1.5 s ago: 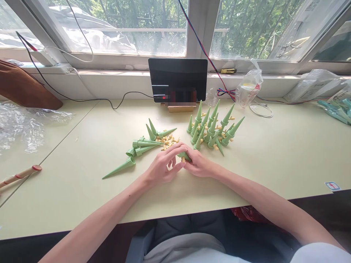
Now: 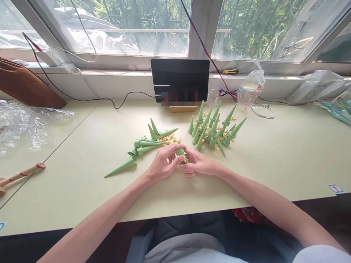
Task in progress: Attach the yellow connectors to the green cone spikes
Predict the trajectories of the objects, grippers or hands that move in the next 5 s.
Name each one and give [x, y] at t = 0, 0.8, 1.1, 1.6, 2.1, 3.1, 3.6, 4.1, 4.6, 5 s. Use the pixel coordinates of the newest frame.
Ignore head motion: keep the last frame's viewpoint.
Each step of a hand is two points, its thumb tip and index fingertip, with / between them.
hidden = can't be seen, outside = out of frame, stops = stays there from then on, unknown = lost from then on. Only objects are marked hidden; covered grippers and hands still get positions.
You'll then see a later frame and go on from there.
green cone spike: [183, 155] [181, 155] [181, 155] [183, 154] [183, 157] [183, 155] [182, 153] [171, 152] [176, 161] [174, 163]
yellow connector: [184, 160] [184, 157] [184, 156] hidden hidden [184, 155] [183, 148] hidden hidden hidden
left hand: [183, 156]/[187, 148] [182, 159]/[184, 150] [182, 159]/[183, 151] [181, 157]/[187, 148] [181, 158]/[187, 162] [181, 159]/[188, 151] [177, 149]/[180, 143] [169, 140]/[171, 140] [176, 149]/[177, 152] [176, 149]/[179, 150]
right hand: [180, 167]/[174, 156] [180, 163]/[176, 159] [179, 166]/[178, 161] [179, 161]/[174, 153] [179, 164]/[180, 163] [181, 160]/[174, 151] [181, 163]/[176, 156] [184, 155]/[180, 150] [184, 150]/[180, 150] [184, 151]/[180, 151]

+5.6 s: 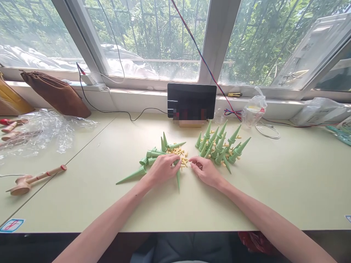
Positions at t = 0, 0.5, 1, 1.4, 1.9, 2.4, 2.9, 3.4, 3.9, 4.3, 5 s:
left hand: [180, 161]/[179, 165] [178, 155]/[178, 156] [168, 152]/[176, 147] [172, 150]/[176, 149] [177, 151]/[178, 152] [178, 152]/[180, 153] [179, 152]/[180, 154] [179, 154]/[179, 157] [179, 154]/[179, 158] [178, 155]/[178, 158] [179, 156]/[179, 161]
right hand: [192, 164]/[188, 164] [191, 163]/[189, 164] [193, 160]/[201, 171] [194, 160]/[199, 172] [194, 160]/[192, 164] [191, 164]/[183, 152] [196, 168]/[184, 159] [198, 167]/[188, 160] [196, 164]/[190, 165] [195, 164]/[189, 164] [193, 164]/[191, 166]

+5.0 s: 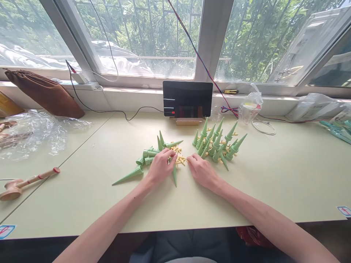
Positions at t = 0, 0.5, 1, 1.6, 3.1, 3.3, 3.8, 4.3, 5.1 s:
left hand: [176, 155]/[176, 160] [177, 156]/[177, 161] [179, 156]/[179, 161] [181, 159]/[181, 160] [181, 160]/[182, 159] [181, 160]/[183, 160] stops

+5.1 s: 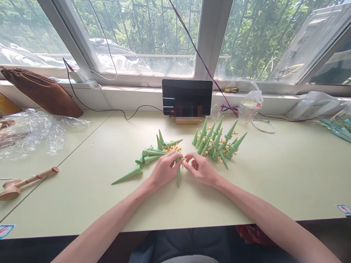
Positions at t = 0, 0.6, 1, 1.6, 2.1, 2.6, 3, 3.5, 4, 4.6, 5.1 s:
left hand: [181, 160]/[184, 161] [181, 160]/[184, 161] [182, 161]/[185, 161] [182, 161]/[185, 160] [182, 167]/[187, 160] stops

